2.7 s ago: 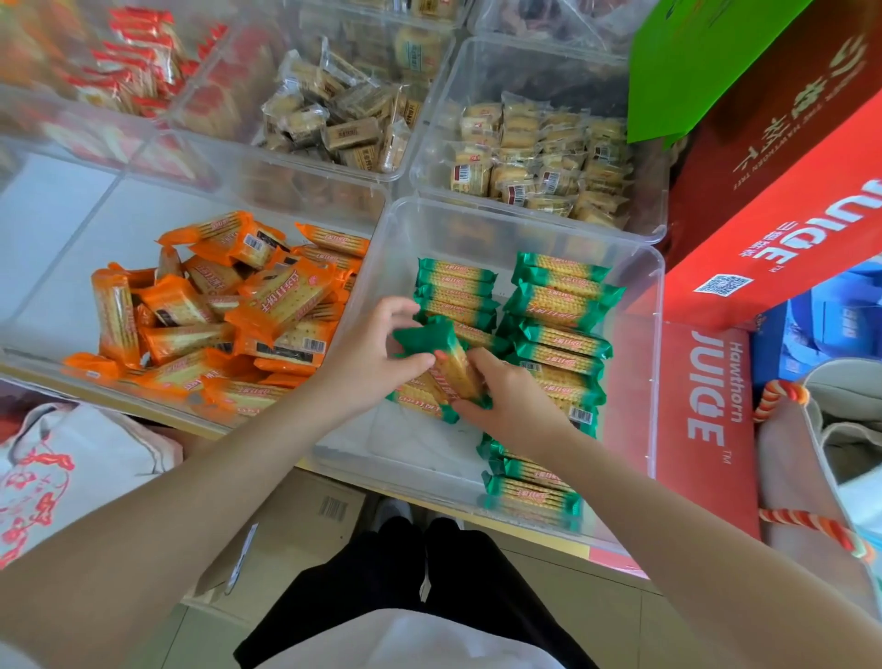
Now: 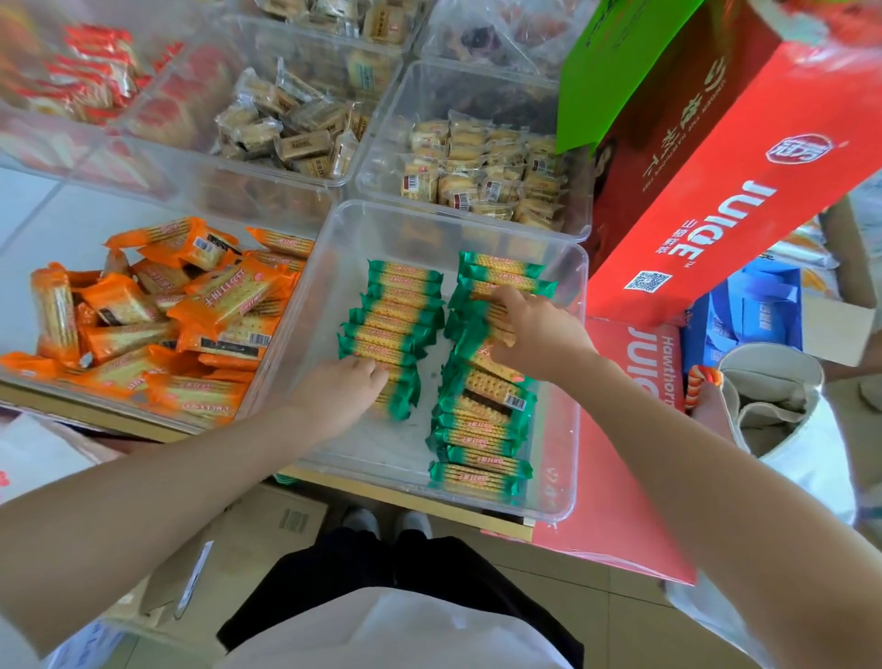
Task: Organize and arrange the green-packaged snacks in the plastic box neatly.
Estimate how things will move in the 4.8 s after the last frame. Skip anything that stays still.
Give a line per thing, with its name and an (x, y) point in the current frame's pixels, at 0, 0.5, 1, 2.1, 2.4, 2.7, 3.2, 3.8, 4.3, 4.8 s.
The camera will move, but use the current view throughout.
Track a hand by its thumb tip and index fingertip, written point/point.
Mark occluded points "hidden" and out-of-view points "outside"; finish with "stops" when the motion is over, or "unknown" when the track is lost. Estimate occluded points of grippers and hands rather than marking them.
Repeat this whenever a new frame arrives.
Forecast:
green-wrapped cracker pack: (387, 401) (379, 410) (365, 434) (342, 430) (339, 433) (357, 440) (381, 434) (357, 452) stops
green-wrapped cracker pack: (492, 381) (488, 385) (488, 387) (488, 387) (488, 387) (488, 387) (481, 380) (410, 403) (360, 426) (434, 377)
left hand: (350, 389)/(371, 374) (364, 402)/(372, 367) (350, 427)/(374, 367) (330, 432)/(370, 394) (333, 434)/(372, 396) (344, 436)/(367, 400) (362, 417)/(376, 384) (352, 417)/(373, 370) (337, 388)/(341, 393) (360, 456)/(346, 439)
right hand: (494, 342)/(496, 289) (466, 375)/(482, 315) (489, 326)/(481, 289) (409, 429)/(390, 422) (389, 431)/(384, 421) (390, 400)/(396, 388) (453, 394)/(476, 337) (424, 420)/(410, 362) (358, 450)/(357, 418) (441, 369)/(453, 376)

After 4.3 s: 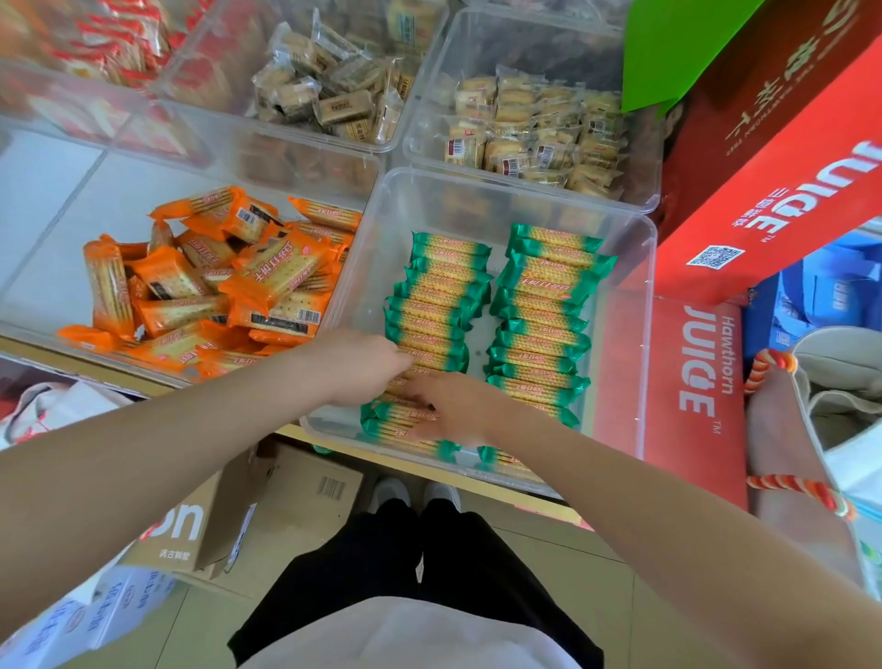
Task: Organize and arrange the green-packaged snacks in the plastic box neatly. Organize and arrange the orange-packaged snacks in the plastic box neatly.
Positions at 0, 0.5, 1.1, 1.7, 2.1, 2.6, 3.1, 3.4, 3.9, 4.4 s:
green-wrapped cracker pack: (409, 406) (487, 358) (440, 352) hidden hidden hidden hidden hidden hidden hidden
left hand: (386, 367)/(389, 372) (410, 436)/(394, 417) (403, 416)/(424, 329) (451, 408)/(465, 382) (494, 356)/(503, 311) (506, 357)/(501, 300) (410, 304)/(423, 267) (295, 296)/(299, 280) (85, 342)/(116, 327) (170, 285)/(199, 260)
right hand: (408, 430)/(404, 397) (493, 349)/(507, 357) (448, 335)/(448, 349) (556, 293)/(553, 272) (547, 296)/(514, 242) (539, 301)/(518, 284) (479, 298)/(465, 274) (406, 269)/(392, 253) (237, 307)/(244, 275) (240, 267)/(316, 247)

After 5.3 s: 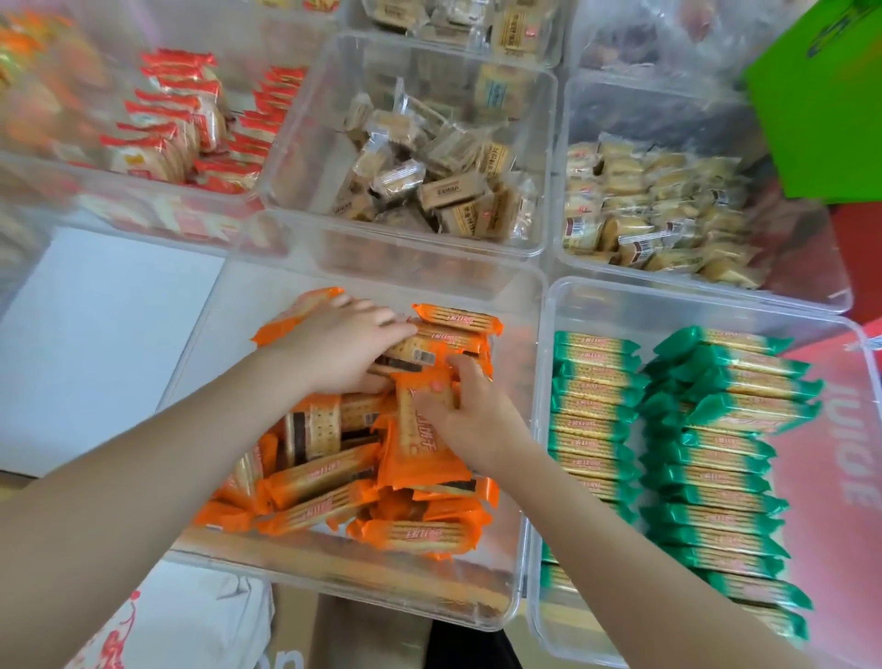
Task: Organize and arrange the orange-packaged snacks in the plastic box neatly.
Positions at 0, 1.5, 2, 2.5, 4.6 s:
orange-wrapped cracker pack: (425, 428) (362, 428) stops
left hand: (396, 377)/(426, 316) (408, 376)/(410, 334) unknown
right hand: (414, 386)/(435, 351) (405, 359)/(413, 343) (438, 322)/(441, 318) (481, 322)/(466, 309) (435, 393)/(429, 306)

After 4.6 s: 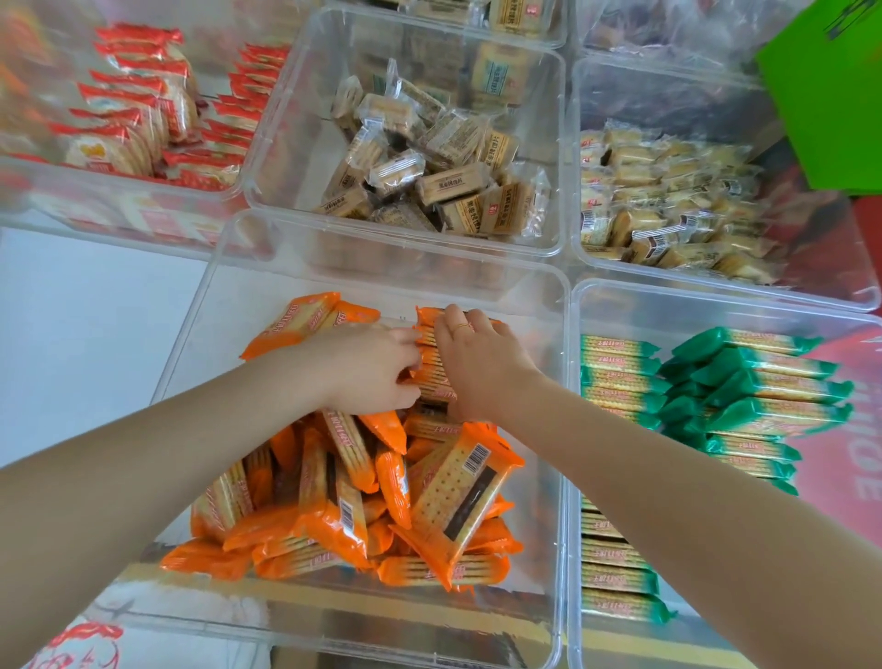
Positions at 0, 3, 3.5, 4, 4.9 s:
orange-wrapped cracker pack: (448, 320) (454, 330) (462, 314) (453, 303) (521, 295)
orange-wrapped cracker pack: hidden (402, 383) (416, 345) (396, 342) (390, 318)
orange-wrapped cracker pack: hidden (452, 343) (454, 329) (439, 332) (427, 352)
left hand: (425, 384)/(424, 366) (419, 398)/(416, 345) (419, 363)/(423, 336) (366, 296)/(393, 298) (401, 336)/(411, 303)
right hand: (444, 406)/(435, 311) (488, 336)/(486, 294) (469, 340)/(492, 294) (436, 358)/(469, 300) (495, 305)/(492, 285)

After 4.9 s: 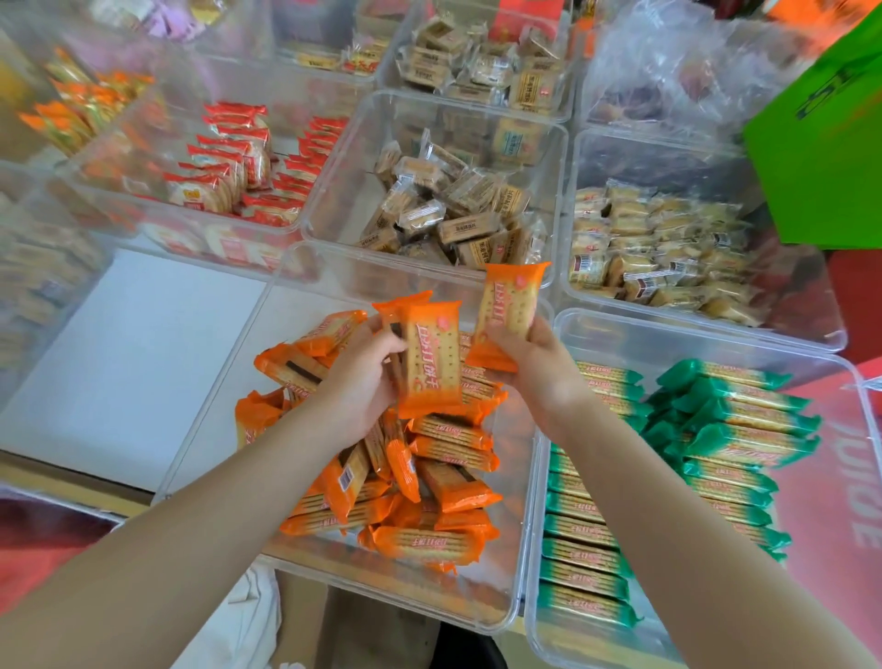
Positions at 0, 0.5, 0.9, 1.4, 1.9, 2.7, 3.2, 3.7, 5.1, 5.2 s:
orange-wrapped cracker pack: (506, 314) (475, 321) (446, 324) (451, 341) (450, 339) (465, 352) (443, 359) stops
orange-wrapped cracker pack: (401, 328) (384, 351) (416, 305) (446, 318) (450, 321) (461, 324) stops
orange-wrapped cracker pack: (430, 359) (412, 358) (432, 334) (449, 330) (449, 329) (472, 333) (452, 337) stops
left hand: (409, 343)/(420, 319) (417, 324)/(413, 311) (447, 293)/(423, 290) (436, 352)/(453, 299) (436, 349)/(441, 299) (401, 361)/(432, 359) (431, 366)/(427, 370) (439, 419)/(420, 422) (405, 454)/(423, 423) (410, 460)/(418, 426)
right hand: (484, 322)/(486, 308) (464, 335)/(473, 305) (431, 345)/(443, 311) (466, 364)/(470, 312) (481, 354)/(475, 319) (447, 430)/(442, 399) (462, 394)/(464, 383) (470, 395)/(460, 370) (466, 435)/(450, 414) (470, 435)/(458, 419)

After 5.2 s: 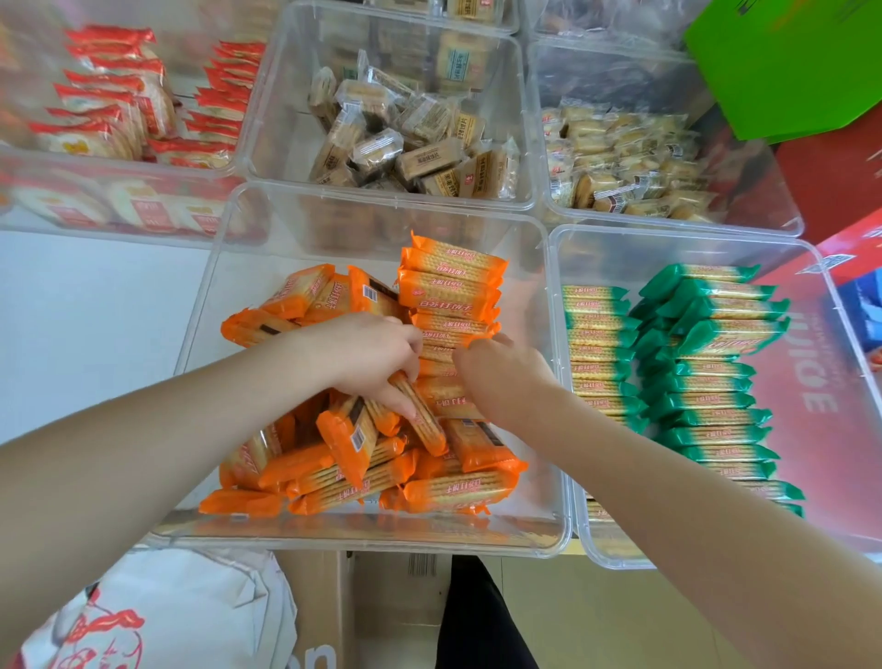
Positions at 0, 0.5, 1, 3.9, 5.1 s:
clear plastic box: (369, 363) (369, 363) (369, 363) (337, 380) (339, 381)
left hand: (423, 411)/(418, 377) (441, 407)/(443, 374) (460, 396)/(450, 367) (345, 404)/(358, 385) unknown
right hand: (479, 374)/(462, 361) (468, 382)/(462, 366) (429, 454)/(448, 428) (412, 428)/(405, 376) (407, 426)/(421, 381)

